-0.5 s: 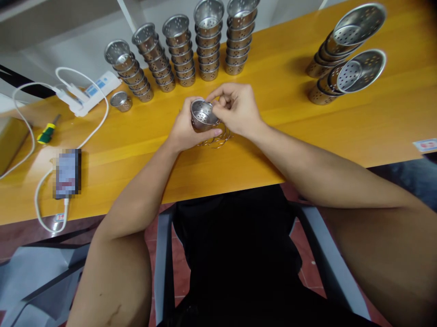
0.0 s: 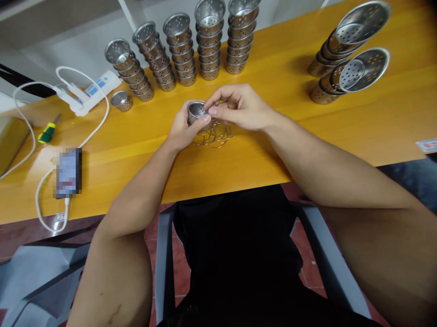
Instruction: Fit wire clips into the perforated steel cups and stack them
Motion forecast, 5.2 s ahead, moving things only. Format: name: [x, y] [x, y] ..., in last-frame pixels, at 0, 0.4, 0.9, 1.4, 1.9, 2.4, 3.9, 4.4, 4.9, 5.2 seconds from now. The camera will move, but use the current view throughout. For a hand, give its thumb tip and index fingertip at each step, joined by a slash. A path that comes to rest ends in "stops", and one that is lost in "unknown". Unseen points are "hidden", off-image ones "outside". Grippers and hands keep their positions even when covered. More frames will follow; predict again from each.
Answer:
perforated steel cup: [197, 113] [200, 115] [200, 115] [200, 114] [197, 111] [195, 110] [243, 76] [273, 76] [303, 75] [303, 75]
curved wire clip: [206, 108] [204, 113] [203, 114] [202, 114] [199, 113] [197, 112] hidden hidden hidden hidden
left hand: [205, 121]/[204, 107] [213, 133]/[204, 103] [212, 132]/[205, 104] [215, 128]/[205, 105] [211, 125]/[199, 99] [208, 123]/[196, 97] [208, 126]/[194, 93] [207, 124]/[197, 97] [208, 122]/[199, 98] [203, 119]/[195, 99]
right hand: [203, 116]/[207, 112] [205, 117]/[213, 113] [199, 126]/[214, 114] [200, 123]/[214, 114] [200, 118]/[208, 97] [201, 127]/[206, 102] [242, 90]/[236, 90] [249, 82]/[247, 69] [232, 96]/[240, 82] [216, 107]/[219, 95]

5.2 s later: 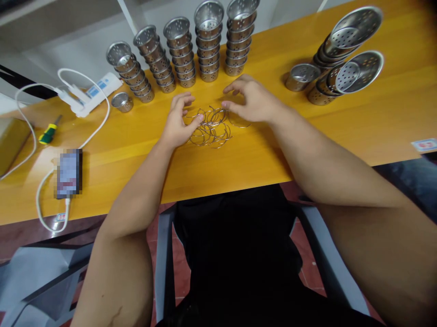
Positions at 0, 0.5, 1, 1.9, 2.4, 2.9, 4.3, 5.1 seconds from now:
perforated steel cup: [123, 102] [123, 101] [144, 103] [186, 109] [186, 106] [192, 103] [202, 122] [196, 112]
curved wire clip: hidden hidden hidden [218, 112] [223, 108] [223, 85] [215, 102] [218, 93]
left hand: [203, 120]/[195, 101] [144, 100]/[129, 98] unknown
right hand: [216, 108]/[219, 96] [212, 118]/[213, 109] [212, 121]/[213, 112] [222, 119]/[217, 118] [219, 105]/[222, 107] [219, 94]/[229, 91] [208, 103]/[211, 103] [208, 98]/[217, 98]

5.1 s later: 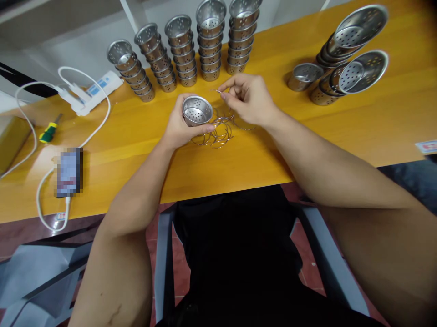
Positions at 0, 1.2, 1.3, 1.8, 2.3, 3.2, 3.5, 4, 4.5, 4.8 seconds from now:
curved wire clip: [220, 93] [208, 107] [207, 109] [205, 113] [205, 113] [200, 113] [199, 112] [199, 115] [198, 110] [198, 110]
left hand: [213, 131]/[198, 98] [211, 127]/[203, 105] [208, 125]/[202, 107] [212, 130]/[203, 105] [211, 130]/[203, 105] [209, 128]/[196, 97] [208, 127]/[195, 95] [209, 131]/[196, 96] [210, 127]/[193, 91] [208, 125]/[193, 91]
right hand: [209, 97]/[218, 98] [200, 108]/[207, 109] [204, 115]/[209, 111] [206, 118]/[212, 113] [203, 120]/[211, 112] [205, 126]/[205, 115] [203, 126]/[204, 110] [205, 129]/[203, 116] [199, 132]/[201, 113] [200, 127]/[200, 113]

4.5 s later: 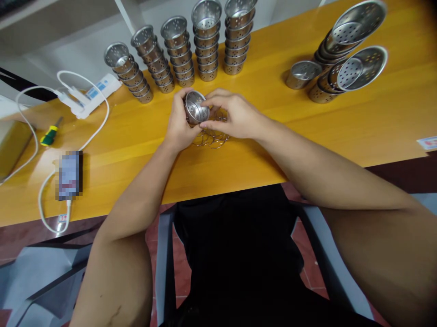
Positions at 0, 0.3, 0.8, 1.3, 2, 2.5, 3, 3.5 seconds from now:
perforated steel cup: [196, 107] [195, 107] [207, 116] [204, 116] [203, 117] [204, 120] [213, 111] [291, 44]
curved wire clip: [195, 111] [195, 111] [205, 117] [200, 118] [199, 119] [200, 120] hidden hidden
left hand: [208, 127]/[191, 92] [205, 126]/[190, 92] [217, 133]/[206, 101] [216, 131]/[204, 102] [216, 134]/[206, 103] [216, 139]/[208, 105] [215, 133]/[199, 90] [210, 129]/[201, 96]
right hand: [197, 133]/[198, 113] [197, 128]/[197, 114] [201, 112]/[207, 101] [196, 117]/[197, 110] [197, 126]/[195, 123] [202, 127]/[202, 129] [202, 130]/[197, 98] [280, 61]/[297, 15]

